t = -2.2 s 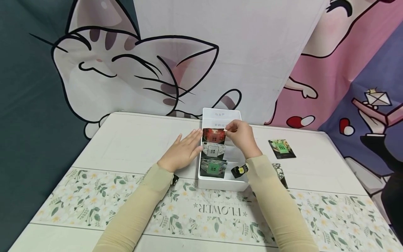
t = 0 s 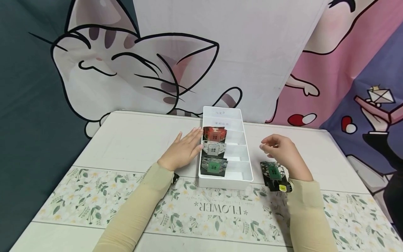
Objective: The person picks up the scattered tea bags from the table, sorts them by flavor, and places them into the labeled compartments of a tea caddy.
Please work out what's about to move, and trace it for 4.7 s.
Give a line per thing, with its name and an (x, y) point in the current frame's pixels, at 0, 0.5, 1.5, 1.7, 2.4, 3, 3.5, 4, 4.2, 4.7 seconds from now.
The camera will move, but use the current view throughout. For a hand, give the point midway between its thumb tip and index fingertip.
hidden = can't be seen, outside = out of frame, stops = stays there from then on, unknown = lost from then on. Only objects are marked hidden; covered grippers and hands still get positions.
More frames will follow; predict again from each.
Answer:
dark green tea bag with white flower print: (273, 173) (273, 173) (274, 174) (274, 174) (271, 174) (269, 171) (269, 168) (268, 160) (267, 156) (267, 151)
right hand: (262, 146) (265, 152) (282, 168) (281, 169) (277, 171) (274, 167) (273, 161) (274, 153) (275, 150) (276, 146)

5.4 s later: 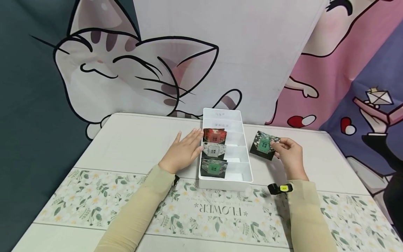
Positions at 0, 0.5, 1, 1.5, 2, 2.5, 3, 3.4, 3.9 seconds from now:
dark green tea bag with white flower print: (264, 145) (264, 138) (265, 130) (260, 121) (253, 116) (243, 113) (235, 113) (229, 115) (225, 121)
right hand: (274, 142) (274, 136) (274, 128) (269, 118) (262, 113) (250, 108) (242, 105) (234, 105) (227, 113)

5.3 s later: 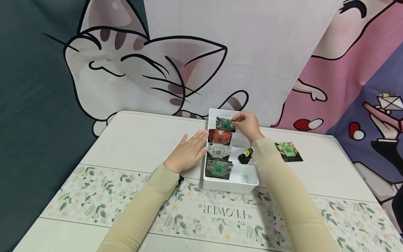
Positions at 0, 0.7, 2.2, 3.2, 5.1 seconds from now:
right hand: (232, 122) (237, 120) (257, 123) (275, 133) (293, 148)

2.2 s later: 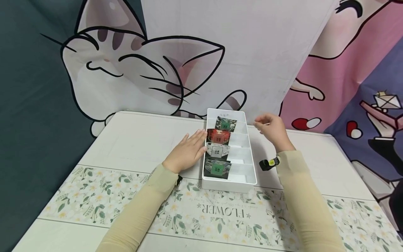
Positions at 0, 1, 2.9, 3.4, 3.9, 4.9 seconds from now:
light green and black tea bag: (287, 150) (287, 150) (286, 150) (285, 151) (285, 151) (279, 147)
right hand: (255, 123) (273, 133) (291, 147) (289, 149) (289, 148) (285, 143)

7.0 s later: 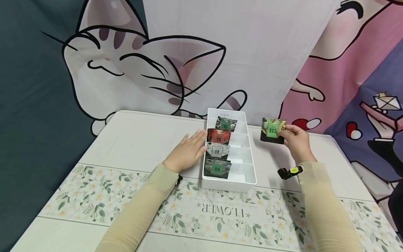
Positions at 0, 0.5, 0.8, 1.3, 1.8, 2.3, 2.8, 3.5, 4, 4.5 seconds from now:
light green and black tea bag: (273, 131) (269, 122) (265, 117) (256, 113) (249, 110) (240, 109) (233, 110) (228, 112) (227, 116) (228, 117)
right hand: (280, 128) (276, 120) (272, 115) (263, 110) (255, 106) (246, 106) (240, 108) (236, 112) stops

